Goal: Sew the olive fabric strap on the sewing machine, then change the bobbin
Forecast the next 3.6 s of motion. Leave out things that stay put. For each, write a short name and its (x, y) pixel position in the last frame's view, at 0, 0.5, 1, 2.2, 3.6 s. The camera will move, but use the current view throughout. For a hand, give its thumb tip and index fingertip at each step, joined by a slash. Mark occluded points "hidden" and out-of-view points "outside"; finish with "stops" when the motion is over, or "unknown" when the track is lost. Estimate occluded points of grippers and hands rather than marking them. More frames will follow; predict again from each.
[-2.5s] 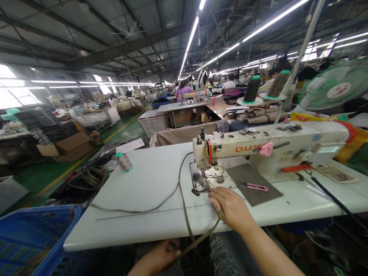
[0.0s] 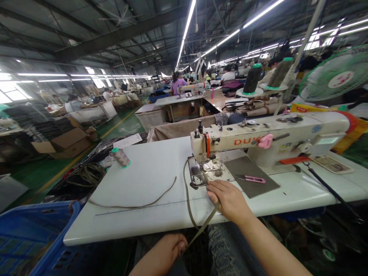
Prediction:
long olive fabric strap: (214, 210) (217, 212) (215, 212) (211, 212) (202, 213)

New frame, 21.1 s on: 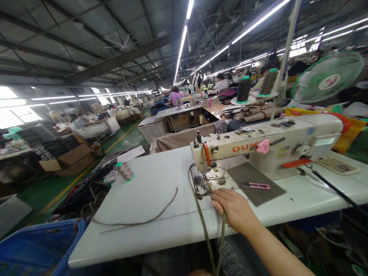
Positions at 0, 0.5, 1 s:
right hand: (213, 199)/(210, 197) (212, 207)/(210, 195) (213, 208)/(211, 195)

